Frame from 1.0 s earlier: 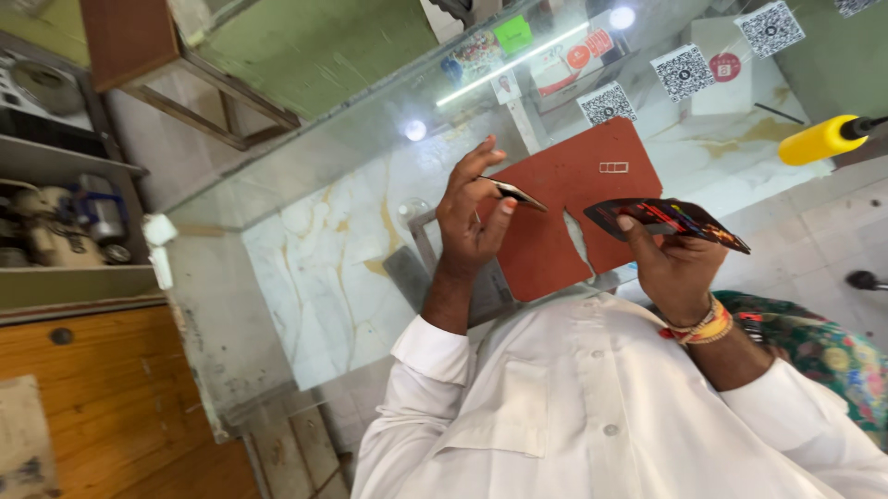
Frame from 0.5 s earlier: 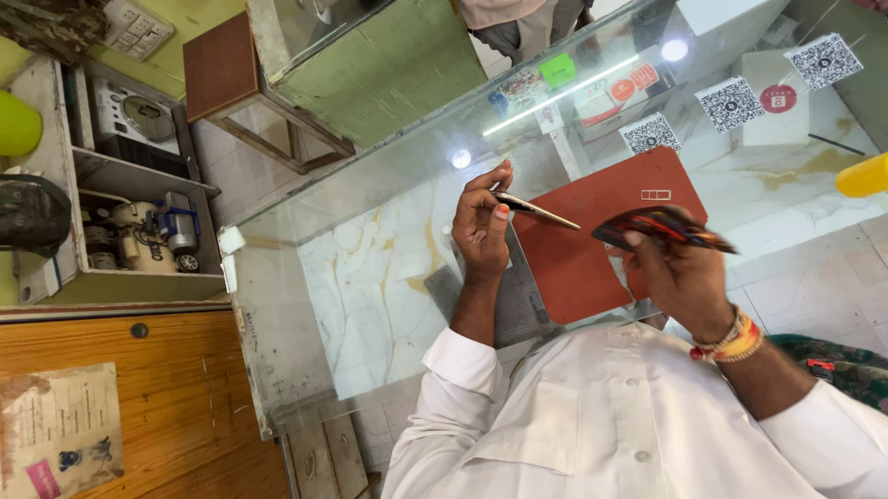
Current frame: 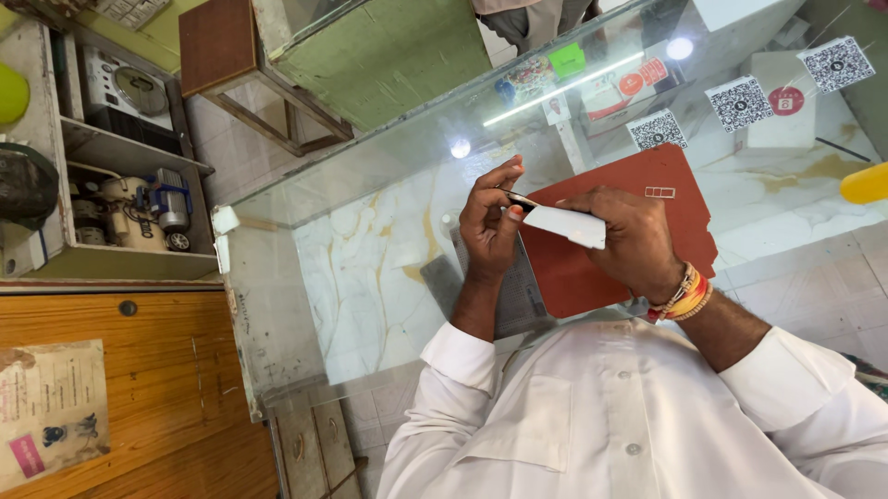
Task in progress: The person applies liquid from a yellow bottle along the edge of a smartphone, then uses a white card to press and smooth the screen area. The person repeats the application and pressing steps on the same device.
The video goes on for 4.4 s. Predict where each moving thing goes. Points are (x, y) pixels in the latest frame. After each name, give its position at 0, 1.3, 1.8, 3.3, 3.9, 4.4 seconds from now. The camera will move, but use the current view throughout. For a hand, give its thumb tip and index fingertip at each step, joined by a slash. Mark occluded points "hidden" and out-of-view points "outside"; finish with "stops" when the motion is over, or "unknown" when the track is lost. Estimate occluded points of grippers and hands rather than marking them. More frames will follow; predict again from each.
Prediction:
smartphone: (533, 205) (575, 222) (574, 226) (556, 241) (541, 246) (535, 249)
white card with dark printed back: (566, 226) (618, 261) (637, 246) (620, 283) (600, 287) (609, 303)
left hand: (517, 203)/(513, 205) (585, 244)/(571, 230) (591, 242)/(572, 231) (578, 257)/(559, 253) (550, 261)/(544, 254) (550, 264)/(528, 258)
right hand: (570, 221)/(561, 203) (601, 248)/(601, 234) (600, 243)/(599, 230) (590, 270)/(590, 247) (578, 267)/(578, 249) (577, 273)/(578, 257)

